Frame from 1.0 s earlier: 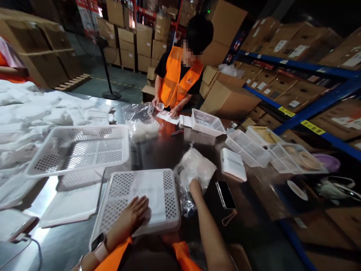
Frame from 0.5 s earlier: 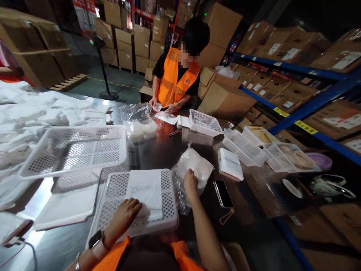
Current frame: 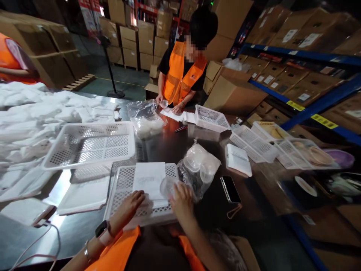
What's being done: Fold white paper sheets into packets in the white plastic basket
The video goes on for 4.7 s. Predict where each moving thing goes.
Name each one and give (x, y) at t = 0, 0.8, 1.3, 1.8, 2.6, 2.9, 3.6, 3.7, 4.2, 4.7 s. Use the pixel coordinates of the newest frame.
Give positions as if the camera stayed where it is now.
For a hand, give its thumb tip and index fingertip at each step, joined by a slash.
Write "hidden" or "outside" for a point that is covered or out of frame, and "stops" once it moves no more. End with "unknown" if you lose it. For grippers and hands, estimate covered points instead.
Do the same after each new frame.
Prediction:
white paper pouch: (149, 183) (150, 188) (151, 184) (152, 184) (153, 194) (153, 191) (154, 190) (153, 189) (152, 190) (152, 183)
clear round plastic lid: (170, 188) (156, 189) hidden hidden hidden hidden hidden hidden hidden hidden
left hand: (136, 200)/(145, 199) (136, 202)/(149, 189) (137, 199)/(136, 196) (138, 197)/(133, 195) (133, 209)/(132, 211) (136, 193)/(143, 188) (138, 197)/(154, 196) (138, 200)/(152, 200) (134, 200)/(146, 198) (136, 192)/(142, 191)
right hand: (172, 193)/(173, 183) (152, 203)/(151, 202) unknown

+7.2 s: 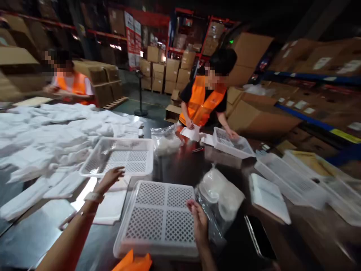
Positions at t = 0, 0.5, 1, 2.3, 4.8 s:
white paper pouch: (111, 205) (107, 205) (104, 206) (167, 203) (173, 207)
right hand: (194, 205)/(190, 200) (215, 205)/(217, 204) (207, 201)/(205, 195) (165, 251)/(163, 251) (157, 226)/(155, 229)

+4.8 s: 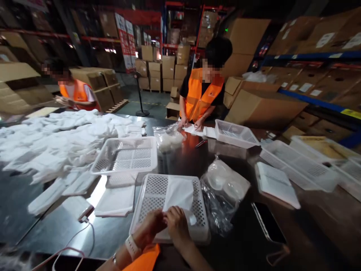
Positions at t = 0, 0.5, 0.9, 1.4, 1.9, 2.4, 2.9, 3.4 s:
white paper pouch: (179, 197) (178, 200) (179, 206) (183, 214) (178, 206) (177, 207) (177, 198) (177, 198)
right hand: (166, 215)/(164, 217) (198, 218)/(196, 222) unknown

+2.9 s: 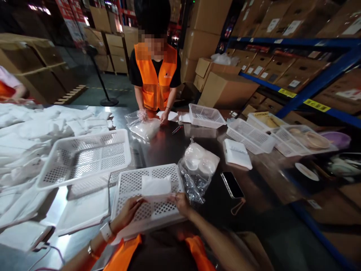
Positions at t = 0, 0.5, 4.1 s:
left hand: (144, 199)/(147, 203) (142, 188)/(142, 195) (150, 209)/(153, 208)

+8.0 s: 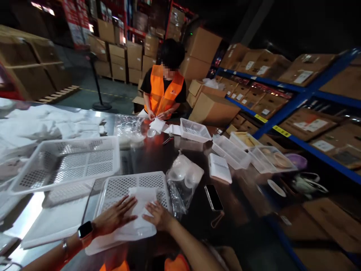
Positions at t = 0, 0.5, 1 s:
white paper pouch: (141, 212) (139, 206) (139, 205)
left hand: (124, 217)/(139, 218) (122, 212)/(130, 209) (123, 205)/(122, 210)
right hand: (148, 223)/(141, 217) (154, 214)/(150, 213) (154, 213)/(152, 220)

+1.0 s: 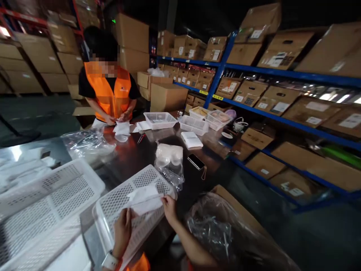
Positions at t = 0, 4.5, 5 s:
clear plastic bag of lids: (169, 162) (175, 168) (175, 167)
left hand: (130, 209)/(131, 215) (133, 213)/(137, 206) (134, 217)/(139, 213)
right hand: (161, 196)/(163, 203) (177, 174)/(179, 174) (172, 180)/(174, 180)

